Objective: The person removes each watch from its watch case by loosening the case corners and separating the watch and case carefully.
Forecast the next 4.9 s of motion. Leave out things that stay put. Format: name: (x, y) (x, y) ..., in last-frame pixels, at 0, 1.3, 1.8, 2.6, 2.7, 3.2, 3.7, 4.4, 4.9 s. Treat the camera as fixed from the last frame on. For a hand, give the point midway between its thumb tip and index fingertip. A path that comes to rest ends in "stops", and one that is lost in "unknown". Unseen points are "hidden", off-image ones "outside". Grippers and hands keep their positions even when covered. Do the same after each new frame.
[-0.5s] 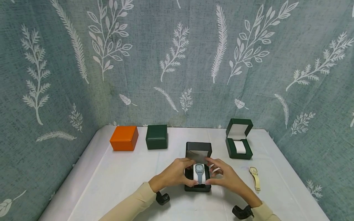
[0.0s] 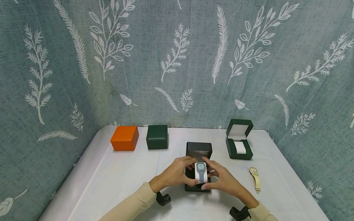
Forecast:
blue-gray wristwatch: (201, 169) (202, 170) (202, 171) (205, 170) (205, 170) (206, 170) (206, 170) (207, 170) (214, 169)
right hand: (198, 170) (193, 170) (193, 171) (195, 170) (195, 170) (195, 170) (197, 171) (199, 170) (206, 170)

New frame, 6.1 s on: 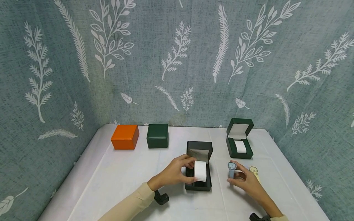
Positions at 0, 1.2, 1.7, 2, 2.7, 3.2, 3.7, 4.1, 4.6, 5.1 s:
right hand: (224, 169) (229, 168) (231, 167) (232, 167) (233, 167) (230, 165) (221, 166) (213, 166) (206, 168) (202, 170)

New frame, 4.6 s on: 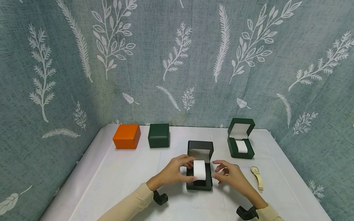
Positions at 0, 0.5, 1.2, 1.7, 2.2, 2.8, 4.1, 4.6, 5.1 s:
white watch cushion: (200, 170) (200, 170) (199, 171) (200, 172) (199, 173) (199, 174) (212, 143) stops
left hand: (192, 168) (192, 168) (192, 169) (193, 171) (193, 172) (192, 172) (183, 171) (184, 172) (187, 167)
right hand: (207, 168) (203, 170) (203, 170) (203, 170) (203, 170) (203, 170) (205, 176) (204, 177) (205, 172)

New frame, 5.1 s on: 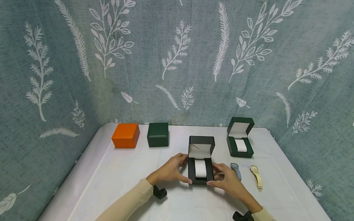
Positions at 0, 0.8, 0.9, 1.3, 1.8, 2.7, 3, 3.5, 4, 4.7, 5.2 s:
black watch box: (201, 160) (209, 144) (209, 142) (209, 138) stops
left hand: (186, 167) (196, 152) (196, 150) (196, 144) (198, 142) (198, 141) (199, 143) (191, 150) (183, 168) (178, 180) (171, 171)
right hand: (204, 172) (212, 154) (212, 153) (212, 148) (213, 146) (213, 145) (214, 146) (216, 151) (211, 163) (206, 176) (205, 173)

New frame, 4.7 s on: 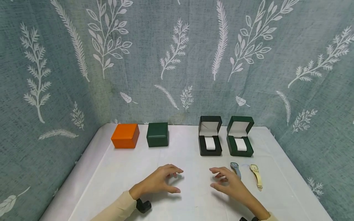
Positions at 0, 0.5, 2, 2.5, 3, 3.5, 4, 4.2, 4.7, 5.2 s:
left hand: (177, 180) (170, 171) (145, 131) (145, 131) (146, 131) (146, 130) (146, 131) (146, 131) (146, 132) (147, 133)
right hand: (205, 176) (204, 173) (176, 148) (168, 143) (163, 140) (162, 139) (161, 139) (161, 139) (161, 140) (163, 143)

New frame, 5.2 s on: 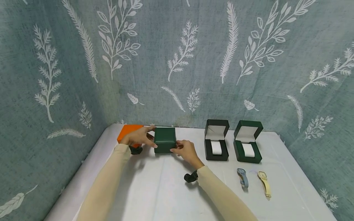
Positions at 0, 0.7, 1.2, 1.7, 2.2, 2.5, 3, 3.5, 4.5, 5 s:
green leather watch box: (165, 140) (168, 147) (174, 156) (180, 163) (186, 171) (189, 175) (190, 179) stops
left hand: (153, 135) (156, 143) (160, 150) (166, 158) (172, 165) (175, 169) (178, 175) (178, 177) (175, 178) (175, 179)
right hand: (168, 145) (172, 152) (180, 162) (186, 172) (192, 180) (195, 185) (196, 189) (195, 191) (197, 179) (195, 178)

